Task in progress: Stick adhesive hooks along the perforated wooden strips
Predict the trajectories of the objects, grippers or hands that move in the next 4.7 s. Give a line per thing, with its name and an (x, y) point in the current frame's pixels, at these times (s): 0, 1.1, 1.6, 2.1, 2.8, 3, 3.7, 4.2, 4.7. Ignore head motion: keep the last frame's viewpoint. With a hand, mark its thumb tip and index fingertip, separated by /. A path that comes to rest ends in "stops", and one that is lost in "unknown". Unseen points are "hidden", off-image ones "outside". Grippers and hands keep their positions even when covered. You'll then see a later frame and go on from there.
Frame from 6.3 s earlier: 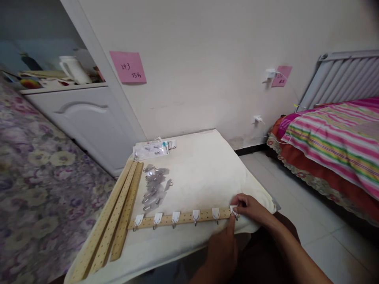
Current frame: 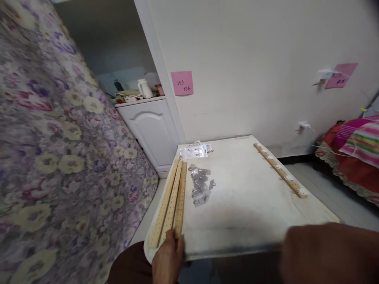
perforated wooden strip: (181, 197) (190, 202) (229, 228) (231, 217) (225, 212) (228, 213) (233, 214) stops

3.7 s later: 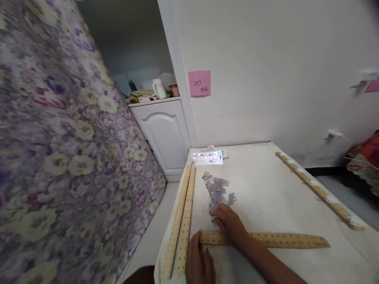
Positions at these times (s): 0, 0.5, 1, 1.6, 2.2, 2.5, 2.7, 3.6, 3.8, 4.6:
clear adhesive hook: (214, 216) (212, 216) (218, 212) (212, 249) (213, 252) (213, 249) (211, 247) (206, 239) stops
left hand: (203, 251)/(198, 234) (203, 253)/(199, 236) (203, 253)/(201, 237) (209, 253)/(208, 247) (210, 255)/(206, 257) (211, 257)/(209, 265) (211, 258)/(211, 264) (206, 265)/(205, 245) (205, 264)/(206, 243) (205, 267)/(206, 243)
right hand: (218, 219)/(212, 217) (212, 221)/(210, 224) (218, 211)/(216, 210) (217, 249)/(214, 248) (223, 246)/(221, 241) (219, 241)/(214, 239) (214, 233)/(208, 234) (208, 225)/(203, 226) stops

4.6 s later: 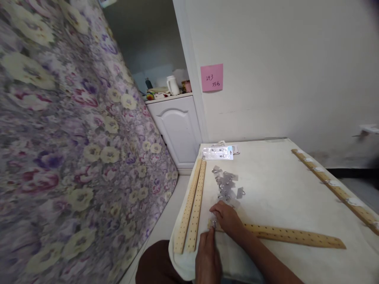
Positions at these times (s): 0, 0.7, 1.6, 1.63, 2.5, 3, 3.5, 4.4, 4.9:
clear adhesive hook: hidden hidden (233, 204) (234, 204) (233, 210) (230, 236) (232, 244) (233, 227) (231, 226)
left hand: (212, 247)/(214, 227) (212, 248)/(215, 228) (214, 249)/(218, 240) (214, 249)/(218, 240) unknown
right hand: (216, 211)/(211, 212) (215, 219)/(211, 213) (240, 204)/(236, 203) (242, 204)/(238, 203) (235, 211)/(233, 214) (239, 256)/(235, 257) (240, 235)/(237, 234) (235, 217)/(233, 218) (232, 216)/(231, 217)

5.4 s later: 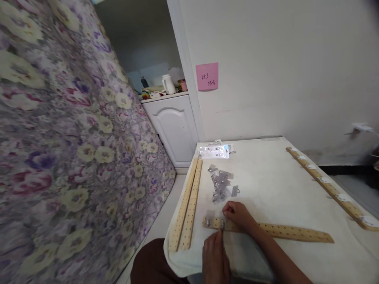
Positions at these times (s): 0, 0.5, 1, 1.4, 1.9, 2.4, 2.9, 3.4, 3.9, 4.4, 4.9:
right hand: (227, 214)/(225, 215) (227, 214)/(225, 215) (228, 213)/(225, 215) (228, 214)/(226, 215) (228, 213)/(226, 215) (227, 214)/(226, 215) (228, 214)/(226, 215) (228, 214)/(226, 215) (225, 221)/(225, 214) (225, 222)/(223, 213) (226, 215)/(225, 210)

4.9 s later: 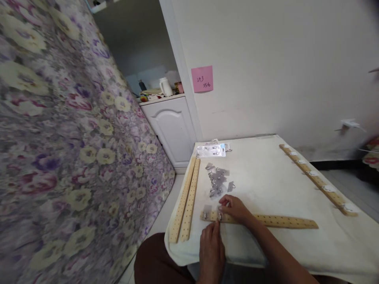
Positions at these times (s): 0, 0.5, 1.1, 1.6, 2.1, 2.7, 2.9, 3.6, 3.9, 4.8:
perforated wooden strip: (261, 220) (257, 220) (249, 218) stops
clear adhesive hook: (220, 215) (214, 206) stops
clear adhesive hook: (231, 186) (231, 186) (231, 186) (231, 186) (232, 188) (233, 201) (233, 206) (234, 214) (238, 218) (227, 210)
left hand: (216, 241)/(219, 223) (216, 244)/(222, 231) (216, 244)/(222, 231) (214, 244)/(220, 231) (211, 240)/(220, 230) (240, 212)/(236, 206) (236, 204)/(239, 212) (236, 213)/(239, 220) (239, 217)/(242, 228) (228, 228)/(229, 215)
right hand: (221, 209)/(220, 204) (256, 226)/(251, 217) (246, 222)/(241, 214) (241, 191)/(238, 189) (236, 188)/(236, 189) (237, 199)/(236, 199) (236, 204)/(235, 204) (240, 213)/(237, 215) (235, 207)/(233, 204) (231, 203)/(229, 203)

